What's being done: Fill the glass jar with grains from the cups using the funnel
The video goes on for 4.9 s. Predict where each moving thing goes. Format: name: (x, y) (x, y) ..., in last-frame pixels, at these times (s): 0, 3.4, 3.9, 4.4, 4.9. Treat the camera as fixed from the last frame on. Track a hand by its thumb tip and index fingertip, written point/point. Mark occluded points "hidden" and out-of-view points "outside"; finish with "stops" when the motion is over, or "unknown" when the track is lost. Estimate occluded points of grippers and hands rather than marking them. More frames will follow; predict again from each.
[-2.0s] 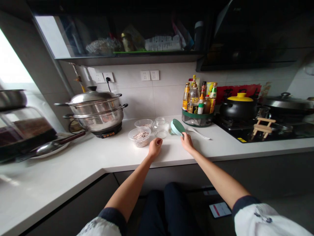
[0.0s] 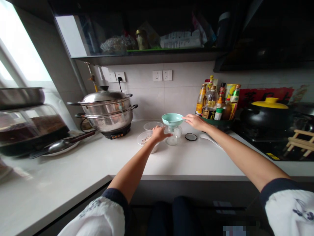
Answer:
clear plastic cup of grains: (145, 140) (151, 141) (152, 137) (147, 122) (154, 111)
left hand: (171, 135)/(166, 129) (143, 136)/(146, 137) (143, 134)/(145, 134) (138, 117)/(140, 119) (144, 103)/(148, 109)

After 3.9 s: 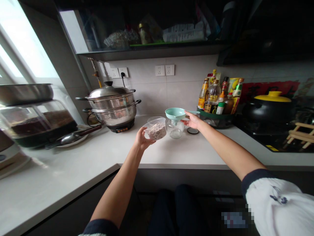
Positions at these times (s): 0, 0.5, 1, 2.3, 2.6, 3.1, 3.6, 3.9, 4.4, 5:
clear plastic cup of grains: (156, 129) (151, 115) (156, 105) (160, 103) stops
left hand: (147, 127)/(148, 127) (143, 110)/(144, 113) (148, 97)/(151, 103) (158, 92)/(154, 97) (159, 93)/(155, 97) (161, 93)/(156, 96) (164, 93)/(159, 96) stops

